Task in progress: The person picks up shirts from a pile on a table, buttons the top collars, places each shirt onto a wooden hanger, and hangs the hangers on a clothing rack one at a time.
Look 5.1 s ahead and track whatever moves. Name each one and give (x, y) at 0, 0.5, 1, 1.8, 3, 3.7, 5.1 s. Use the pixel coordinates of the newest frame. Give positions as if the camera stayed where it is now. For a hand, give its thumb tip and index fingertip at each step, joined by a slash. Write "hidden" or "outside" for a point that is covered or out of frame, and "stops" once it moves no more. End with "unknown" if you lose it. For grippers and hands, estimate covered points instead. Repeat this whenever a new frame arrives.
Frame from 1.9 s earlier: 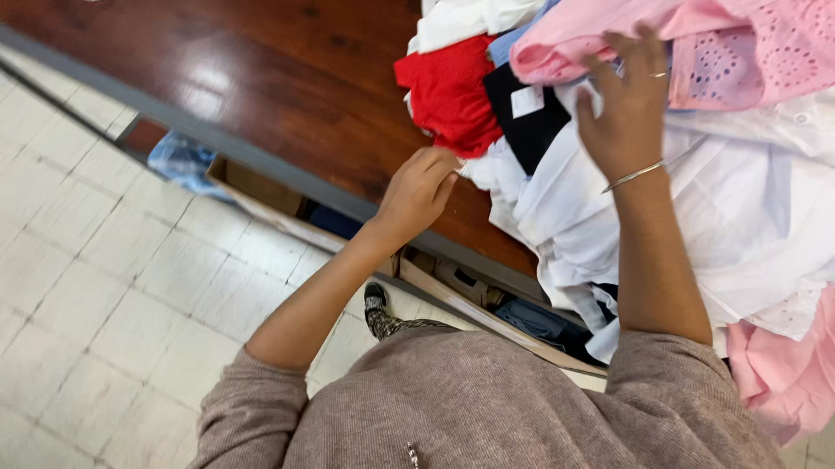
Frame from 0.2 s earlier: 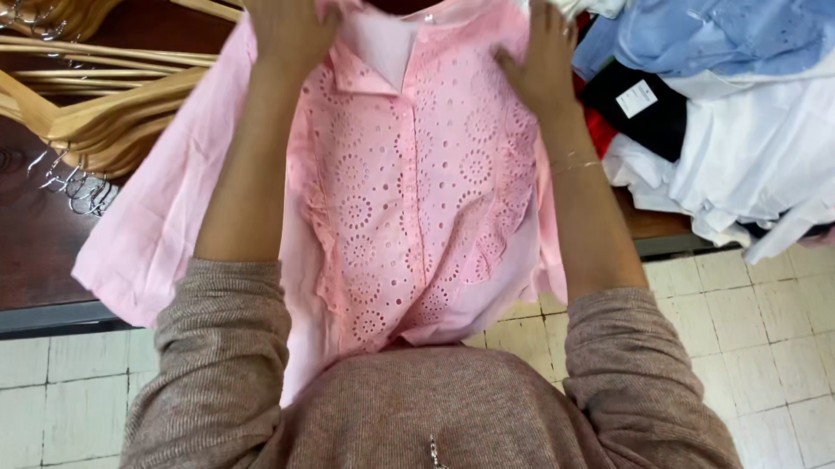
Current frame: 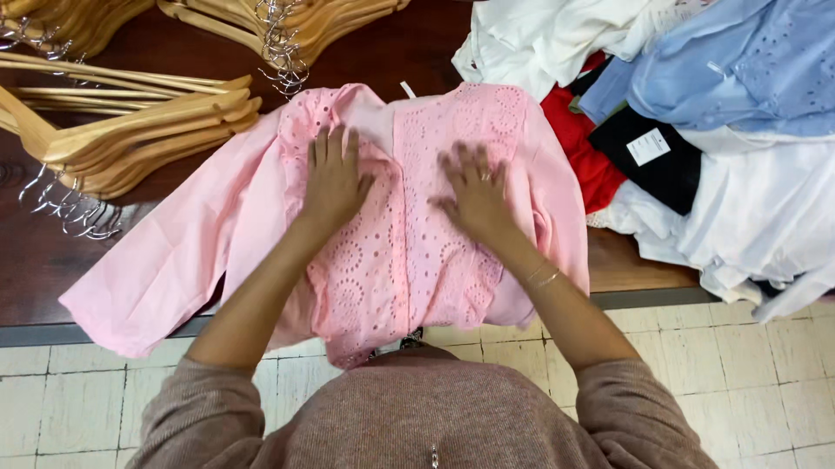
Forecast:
pink eyelet blouse: (398, 221) (395, 237) (397, 231) (388, 225) (394, 240) (394, 234) (404, 234)
wooden hanger: (72, 134) (72, 134) (72, 134) outside (485, 97) (383, 95) (388, 100)
left hand: (375, 173)/(352, 125) (345, 185)/(334, 150) (322, 140)/(322, 127) (174, 180)/(179, 203) (322, 133)/(324, 127) (341, 126)/(334, 121) (355, 139)/(362, 139)
right hand: (441, 197)/(446, 151) (419, 182)/(418, 155) (428, 153)/(413, 152) (426, 130)/(412, 128) (448, 92)/(446, 86) (383, 151)/(382, 152) (406, 170)/(404, 159)

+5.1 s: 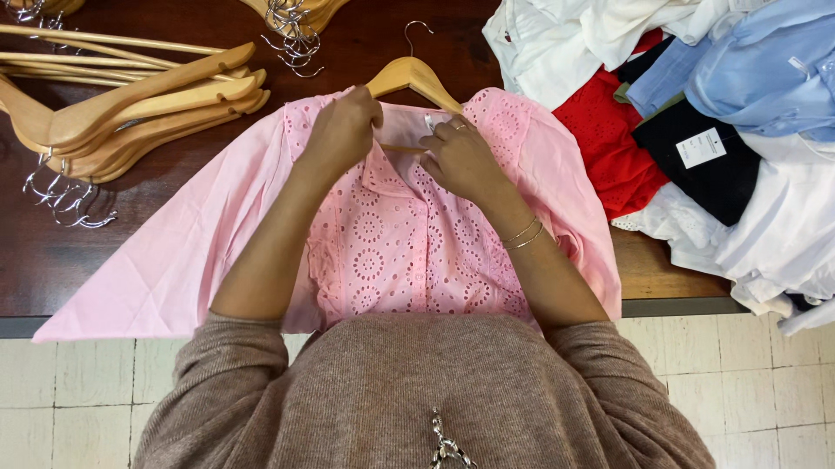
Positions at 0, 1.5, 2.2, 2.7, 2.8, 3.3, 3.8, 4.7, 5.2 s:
wooden hanger: (407, 78) (408, 79) (408, 79) (408, 79) (408, 79) (408, 79) (408, 79) (443, 8) (504, 23)
left hand: (368, 120)/(375, 120) (414, 151)/(409, 146) (410, 153)/(407, 150) (409, 152)/(404, 147) (410, 152)/(404, 146) (408, 155)/(401, 147) (405, 160)/(403, 152) (389, 59)/(377, 47) (345, 68)/(340, 75)
right hand: (424, 159)/(422, 147) (416, 144)/(414, 127) (406, 157)/(409, 146) (407, 151)/(408, 142) (408, 151)/(408, 142) (409, 156)/(406, 145) (412, 158)/(407, 150) (483, 55)/(490, 33) (551, 73)/(582, 51)

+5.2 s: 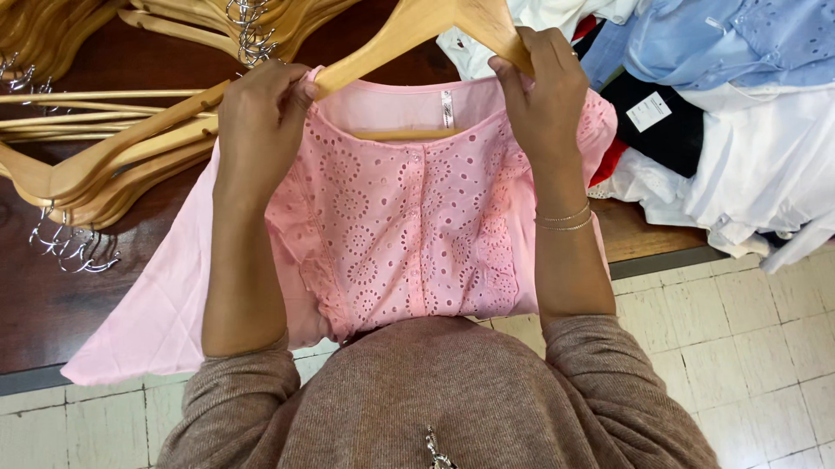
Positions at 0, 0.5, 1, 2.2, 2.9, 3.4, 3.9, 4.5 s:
pink eyelet blouse: (411, 221) outside outside outside outside outside outside outside
wooden hanger: (444, 16) (746, 215) outside outside outside outside outside outside
left hand: (313, 77)/(310, 85) (497, 206)/(485, 141) outside/(827, 365) outside outside outside outside outside
right hand: (495, 56)/(519, 33) (684, 216)/(731, 200) outside outside outside outside outside outside

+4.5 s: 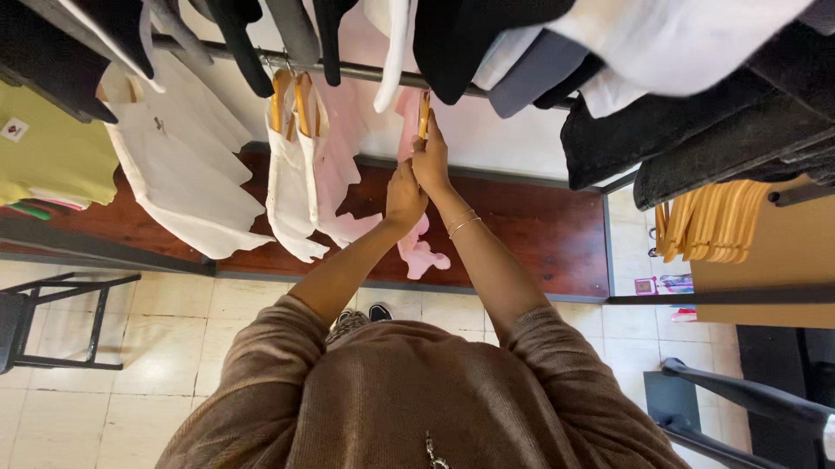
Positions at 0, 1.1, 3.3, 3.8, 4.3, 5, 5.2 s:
pink eyelet blouse: (412, 195) (366, 318) hidden hidden hidden hidden hidden
wooden hanger: (424, 120) (391, 249) hidden hidden hidden hidden hidden
left hand: (415, 188)/(411, 170) outside unknown
right hand: (415, 135)/(431, 104) outside unknown

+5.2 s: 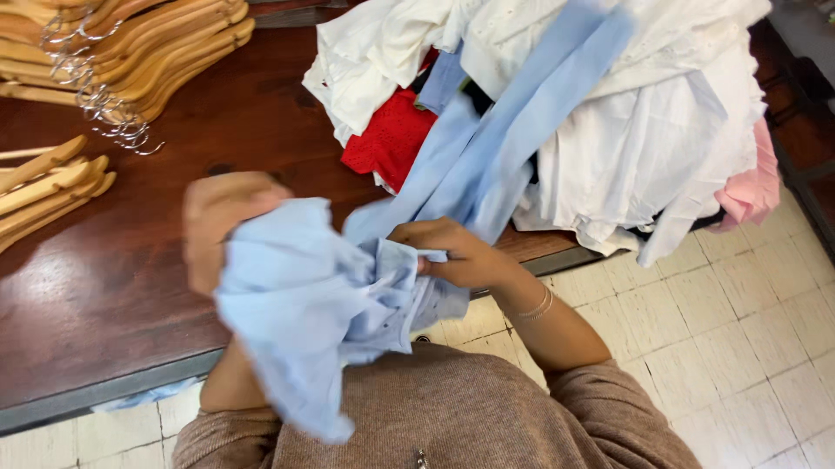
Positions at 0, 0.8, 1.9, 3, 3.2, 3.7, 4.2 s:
light blue ruffled blouse: (372, 267) (267, 332) (305, 252) (192, 230) (192, 230) (318, 257) (296, 250)
wooden hanger: (26, 172) (26, 172) (26, 172) outside (114, 170) (424, 86) (298, 116)
left hand: (270, 271)/(290, 223) outside (281, 201)/(250, 176) outside (219, 161)/(227, 146) (259, 203)/(262, 196) (247, 193)/(251, 194)
right hand: (415, 266)/(396, 257) (602, 85)/(577, 52) (326, 206)/(335, 169) (314, 190)/(300, 170) (291, 190)/(280, 164) (452, 121)/(467, 104) (356, 142)/(358, 127)

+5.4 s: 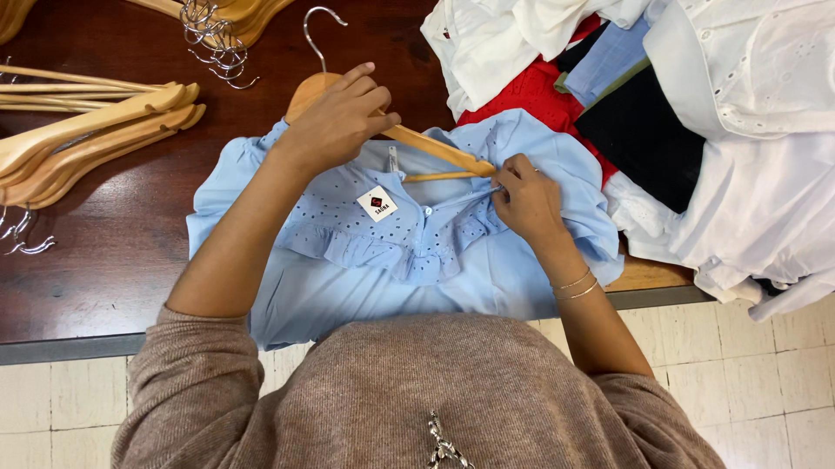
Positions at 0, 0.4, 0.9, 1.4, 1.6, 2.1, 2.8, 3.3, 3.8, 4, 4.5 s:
wooden hanger: (326, 102) (324, 116) (384, 78) (379, 83) stops
left hand: (371, 114)/(400, 115) (382, 134)/(403, 128) (413, 88)/(437, 79) (379, 179)/(385, 168) (398, 176)/(395, 173) (407, 176)/(403, 175) (401, 169)/(398, 168) (406, 162)/(403, 163) (403, 171)/(400, 171) stops
right hand: (503, 190)/(495, 185) (525, 184)/(517, 185) (428, 170)/(418, 158) (419, 167)/(413, 166) (412, 173)/(410, 171) (413, 166)/(409, 172) (402, 170)/(405, 168) (410, 167)/(409, 169) (405, 166)/(406, 171) stops

